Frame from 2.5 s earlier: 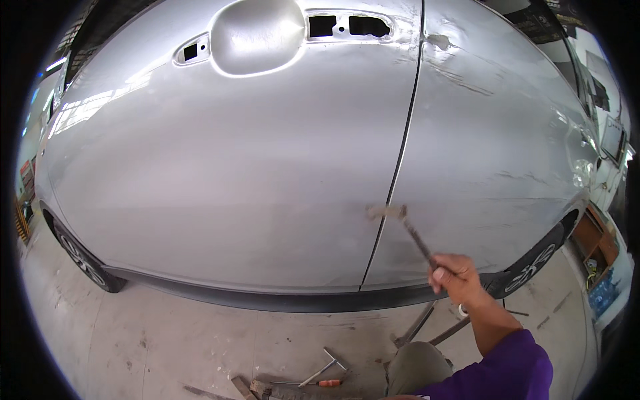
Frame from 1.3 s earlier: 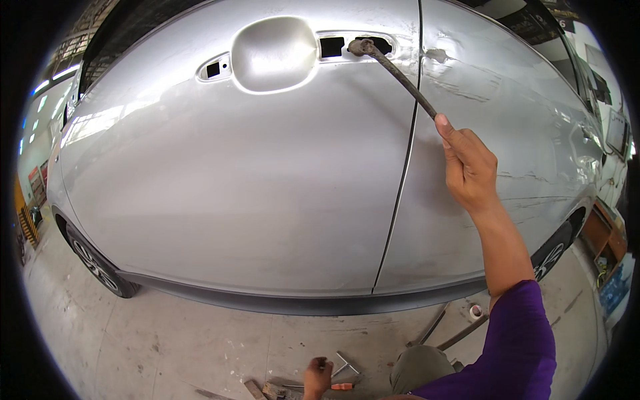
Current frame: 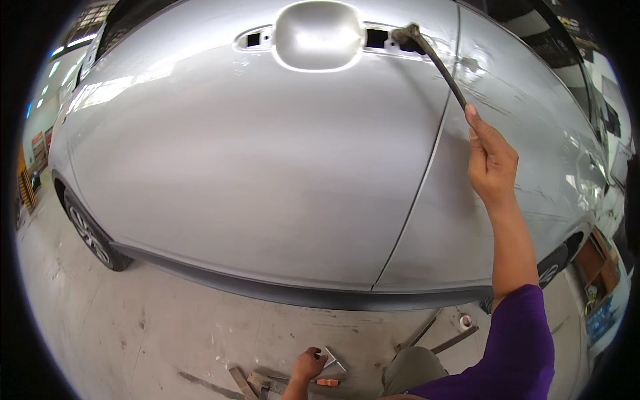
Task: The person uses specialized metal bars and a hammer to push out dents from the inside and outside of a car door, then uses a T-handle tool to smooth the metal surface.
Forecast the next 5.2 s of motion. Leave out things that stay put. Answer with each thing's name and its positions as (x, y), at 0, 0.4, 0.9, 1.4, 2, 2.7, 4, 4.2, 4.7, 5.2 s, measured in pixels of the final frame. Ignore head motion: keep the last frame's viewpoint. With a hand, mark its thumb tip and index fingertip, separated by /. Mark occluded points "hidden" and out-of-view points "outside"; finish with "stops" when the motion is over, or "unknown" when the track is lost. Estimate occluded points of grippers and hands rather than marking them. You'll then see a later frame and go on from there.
dark-handled body hammer: (445, 73) (445, 66) (441, 71) (442, 70) (457, 61) (439, 74) (352, 45) (330, 44) (326, 36) (325, 34)
right hand: (476, 133)/(470, 106) (478, 129)/(472, 100) (476, 133)/(467, 106) (476, 132)/(467, 107) (486, 129)/(482, 104) (471, 137)/(464, 107) (407, 98)/(385, 72) (389, 88)/(362, 65) (392, 79)/(364, 56) (391, 74)/(361, 50)

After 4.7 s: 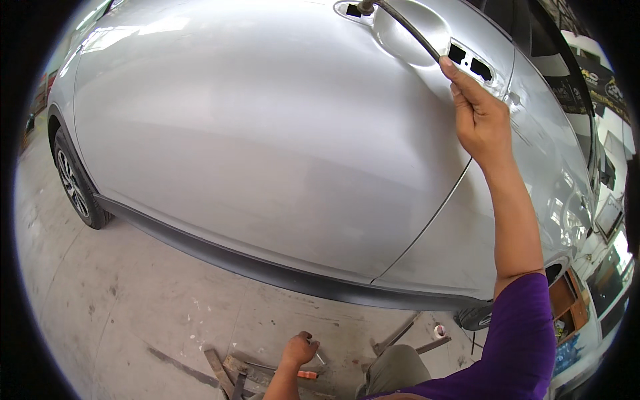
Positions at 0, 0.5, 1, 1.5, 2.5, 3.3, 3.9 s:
dark-handled body hammer: (417, 35) (423, 34) (428, 44) (404, 32) (511, 98) (498, 93) (488, 98)
right hand: (460, 91)/(446, 65) (465, 88)/(451, 60) (461, 101)/(450, 71) (445, 84)/(429, 54) (516, 152)/(520, 132) (506, 149)/(510, 125) (497, 153)/(499, 129)

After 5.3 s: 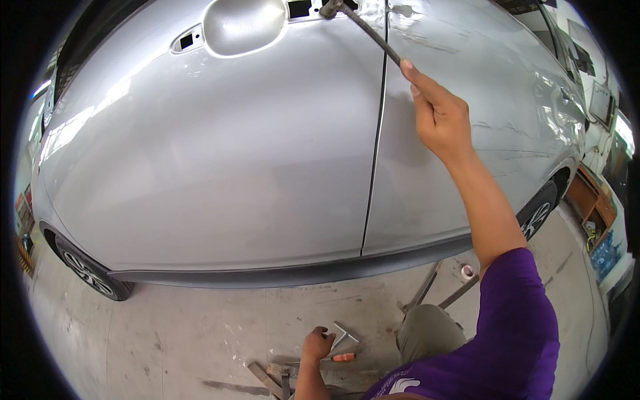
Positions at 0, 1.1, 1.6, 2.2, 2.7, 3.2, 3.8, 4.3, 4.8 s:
dark-handled body hammer: (380, 41) (369, 36) (381, 40) (360, 42) (370, 47) (408, 53) (404, 58) (399, 52) (373, 37)
right hand: (419, 90)/(406, 63) (416, 80)/(397, 56) (417, 95)/(401, 69) (405, 87)/(386, 61) (413, 100)/(395, 74) (438, 102)/(427, 77) (436, 109)/(424, 85) (435, 104)/(424, 78) (411, 83)/(394, 58)

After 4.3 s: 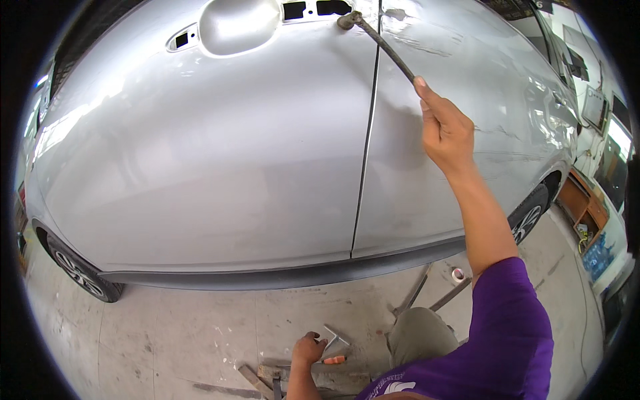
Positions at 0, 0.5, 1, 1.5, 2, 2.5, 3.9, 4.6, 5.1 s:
dark-handled body hammer: (394, 55) (369, 40) (360, 54) (359, 52) (402, 68) (406, 76) (398, 168) (354, 327) (356, 339)
left hand: (326, 340)/(316, 335) (326, 340)/(315, 335) (326, 339)/(316, 335) (326, 339)/(315, 335) (324, 342)/(313, 337) (324, 342)/(313, 338) (306, 362)/(294, 361) (254, 390)/(249, 389) (321, 363)/(317, 361)
right hand: (428, 107)/(418, 80) (404, 86)/(388, 60) (405, 100)/(385, 75) (399, 99)/(382, 77) (433, 114)/(426, 91) (436, 118)/(428, 96) (432, 190)/(423, 181) (370, 343)/(365, 341) (398, 339)/(389, 335)

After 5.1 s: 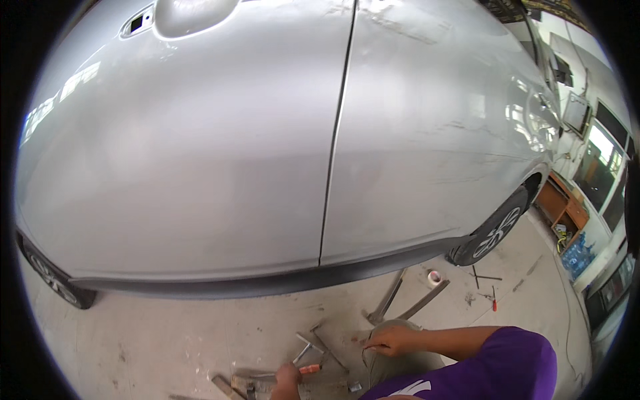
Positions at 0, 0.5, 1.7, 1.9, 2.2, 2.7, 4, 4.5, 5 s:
silver T-shaped pick hammer: (303, 351) (286, 364) (431, 139) (445, 110) (417, 79) (445, 73) (432, 55) (411, 49) (411, 41)
left hand: (295, 374)/(290, 371) (280, 376)/(275, 377) (316, 361)/(307, 358) stops
right hand: (372, 351)/(362, 347) (361, 357)/(357, 352) (437, 186)/(419, 170) (444, 156)/(434, 128) (433, 130)/(443, 99) (432, 118)/(444, 91) (443, 108)/(453, 77) (433, 104)/(442, 71) (438, 99)/(447, 66)

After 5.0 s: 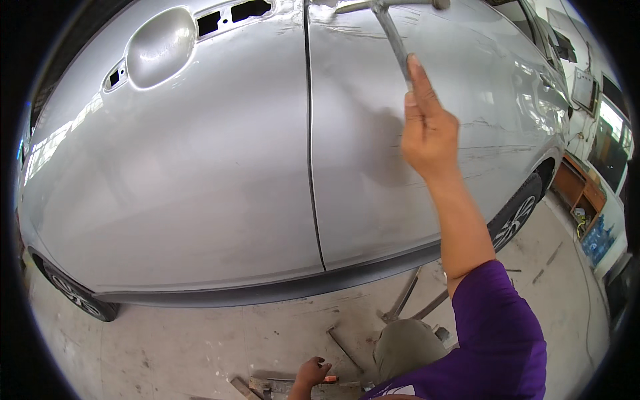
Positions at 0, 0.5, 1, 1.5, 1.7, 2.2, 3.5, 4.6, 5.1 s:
silver T-shaped pick hammer: (394, 38) (408, 29) (439, 34) (418, 51) (428, 46) (390, 35) (409, 38) (405, 25) (391, 35)
right hand: (419, 99)/(423, 62) (418, 99)/(424, 59) (423, 98)/(433, 58) (414, 104)/(419, 67) (411, 105)/(412, 67) (411, 101)/(423, 61) (401, 96)/(402, 56) (404, 90)/(401, 48) (400, 95)/(401, 51)

